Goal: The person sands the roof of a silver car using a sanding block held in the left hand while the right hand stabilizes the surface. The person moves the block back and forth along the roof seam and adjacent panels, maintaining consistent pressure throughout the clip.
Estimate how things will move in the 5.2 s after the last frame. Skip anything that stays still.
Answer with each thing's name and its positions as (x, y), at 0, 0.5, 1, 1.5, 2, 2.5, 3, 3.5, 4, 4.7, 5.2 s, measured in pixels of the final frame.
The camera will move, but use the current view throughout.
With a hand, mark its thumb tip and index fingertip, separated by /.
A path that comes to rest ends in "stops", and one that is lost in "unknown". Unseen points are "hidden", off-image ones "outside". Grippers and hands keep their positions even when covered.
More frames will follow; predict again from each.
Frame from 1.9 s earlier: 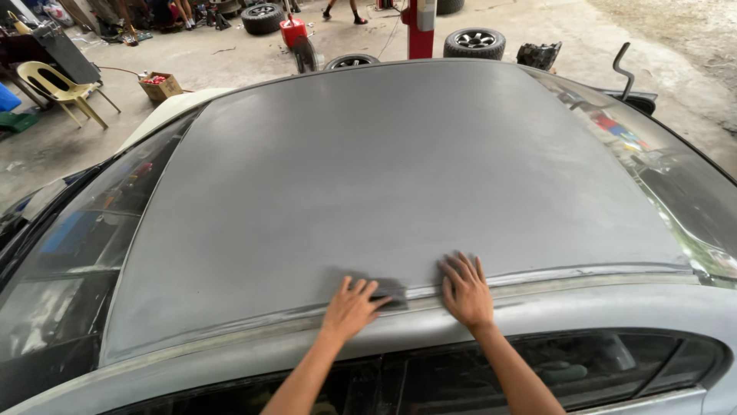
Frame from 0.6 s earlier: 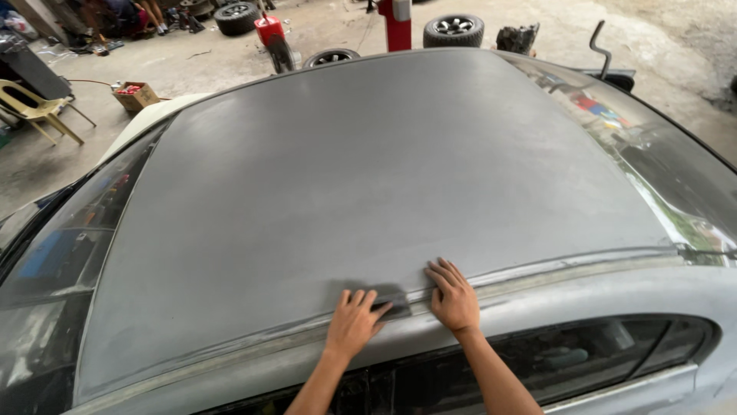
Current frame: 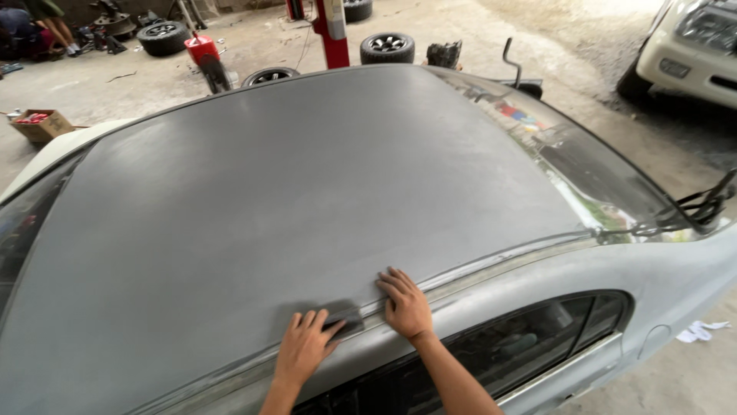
dark gray sanding block: (334, 319) (322, 319) (322, 306) (317, 301) (330, 299) (336, 290) (335, 293) (322, 293) (327, 295) (360, 284) (338, 282)
left hand: (332, 348)/(335, 325) (324, 340)/(333, 315) (332, 320)/(332, 309) (319, 321)/(329, 302) (328, 317)/(332, 306) (337, 315)/(339, 300) (324, 318)/(337, 301) (320, 324)/(331, 306) (330, 319)/(341, 301) (365, 308)/(369, 293) (342, 304)/(345, 287)
right hand: (392, 298)/(380, 282) (395, 290)/(382, 275) (396, 279)/(383, 265) (388, 273)/(376, 260) (387, 273)/(374, 261) (379, 274)/(367, 263) (377, 273)/(365, 264) (378, 274)/(366, 261) (388, 275)/(375, 263) (409, 270)/(396, 259) (387, 261)/(387, 244)

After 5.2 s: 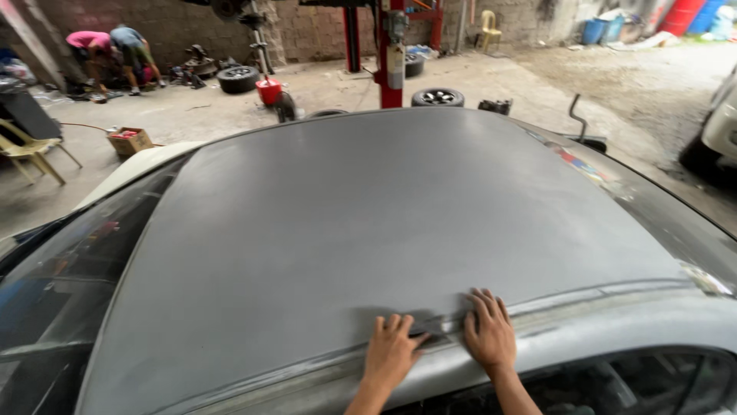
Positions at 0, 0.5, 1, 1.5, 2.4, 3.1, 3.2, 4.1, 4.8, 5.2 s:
dark gray sanding block: (416, 327) (430, 325) (434, 326) (417, 327) (408, 326) stops
left hand: (420, 351)/(423, 334) (431, 352)/(431, 339) (432, 353)/(433, 339) (422, 352)/(424, 340) (411, 348)/(401, 344) (404, 347)/(404, 337) (407, 350)/(406, 339) (408, 352)/(410, 338) (406, 350)/(408, 339) (412, 350)/(413, 338)

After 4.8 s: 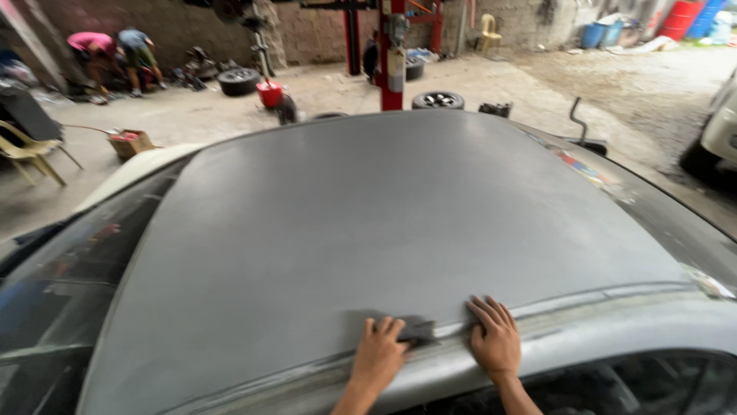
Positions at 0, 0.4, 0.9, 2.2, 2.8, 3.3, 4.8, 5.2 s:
dark gray sanding block: (408, 331) (412, 330) (410, 330) (419, 329) (426, 324) (428, 324) (381, 338) (387, 334)
left hand: (411, 355)/(413, 344) (418, 355)/(418, 343) (418, 354)/(421, 340) (427, 354)/(422, 346) (425, 350)/(422, 343) (426, 352)/(426, 341) (384, 363)/(388, 345) (387, 364)/(395, 343)
right hand: (481, 323)/(470, 302) (485, 324)/(473, 302) (487, 325)/(476, 302) (488, 325)/(476, 305) (478, 325)/(469, 305) (476, 326)/(468, 305) (461, 330)/(451, 313) (458, 331)/(449, 315)

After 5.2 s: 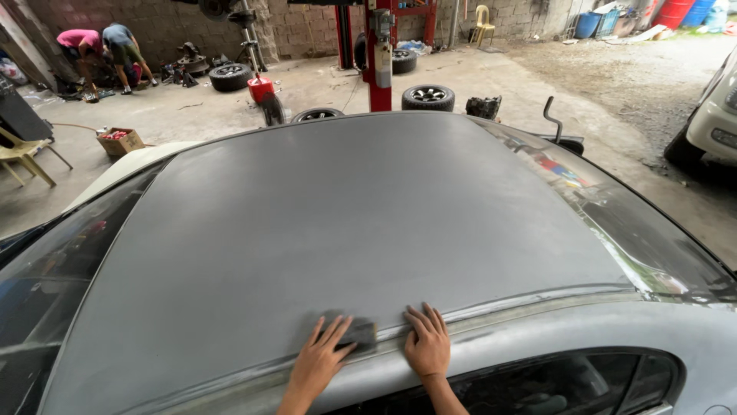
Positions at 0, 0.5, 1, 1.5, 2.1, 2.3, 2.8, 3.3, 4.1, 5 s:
dark gray sanding block: (348, 333) (337, 331) (336, 329) (312, 329) (338, 327) (317, 330) (329, 337) (333, 343) (317, 341) (313, 336)
left hand: (346, 363)/(355, 342) (339, 356)/(346, 341) (341, 357)/(348, 339) (319, 357)/(327, 339) (333, 355)/(336, 341) (333, 356)/(336, 342) (331, 361)/(337, 348) (331, 367)/(339, 349) (322, 368)/(330, 350) (319, 363)/(323, 350)
right hand: (416, 329)/(408, 314) (417, 330)/(408, 314) (418, 324)/(409, 312) (423, 319)/(414, 307) (384, 319)/(384, 302) (393, 323)/(390, 305) (411, 328)/(406, 308) (417, 329)/(408, 308) (414, 324)/(405, 303) (412, 320)/(402, 303)

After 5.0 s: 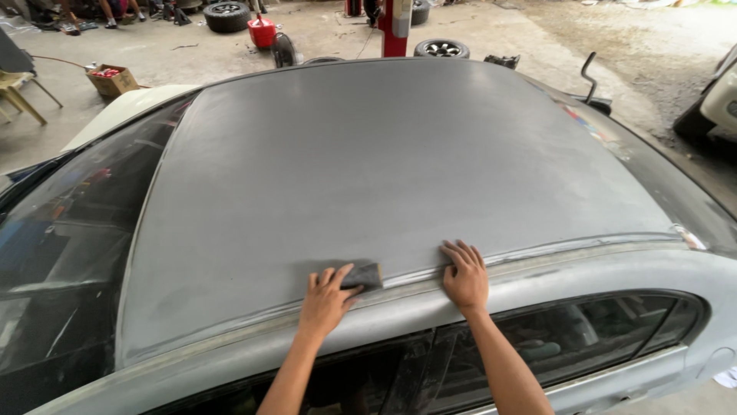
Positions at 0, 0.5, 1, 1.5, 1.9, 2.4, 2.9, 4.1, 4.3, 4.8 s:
dark gray sanding block: (355, 277) (351, 275) (384, 273) (373, 281) (378, 284) (369, 287) (370, 279) (370, 290) (380, 288) (385, 290)
left hand: (362, 301)/(365, 289) (355, 300)/(358, 290) (372, 298)/(382, 283) (367, 307)/(372, 289) (362, 304)/(375, 286) (360, 304)/(368, 292) (364, 304)/(376, 289) (368, 310)/(376, 295) (373, 312)/(383, 296) (379, 312)/(391, 296)
right hand: (454, 264)/(444, 247) (452, 264)/(442, 248) (453, 267)/(445, 249) (451, 266)/(443, 249) (451, 265)/(441, 250) (453, 264)/(443, 249) (452, 265)/(443, 250) (450, 279)/(441, 262) (440, 284)/(433, 264) (455, 283)/(446, 261)

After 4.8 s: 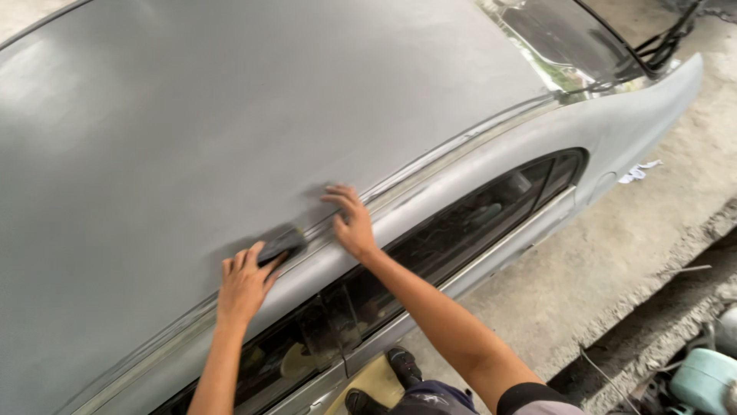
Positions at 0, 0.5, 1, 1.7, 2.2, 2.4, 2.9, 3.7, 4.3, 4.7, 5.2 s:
dark gray sanding block: (278, 247) (295, 237) (290, 231) (266, 242) (256, 239) (255, 250) (268, 237) (232, 257) (243, 249) (255, 241) (230, 256)
left hand: (279, 271)/(286, 251) (299, 260)/(305, 235) (292, 254)/(304, 227) (276, 261)/(279, 242) (274, 241)/(257, 228) (272, 242)/(260, 229) (279, 253)/(284, 237) (245, 280)/(247, 264) (248, 277)/(252, 262) (257, 271)/(260, 257) (242, 280)/(246, 264)
right hand: (341, 216)/(325, 197) (370, 199)/(358, 181) (348, 199)/(342, 181) (339, 193)/(328, 180) (351, 182)/(333, 164) (352, 182)/(336, 167) stops

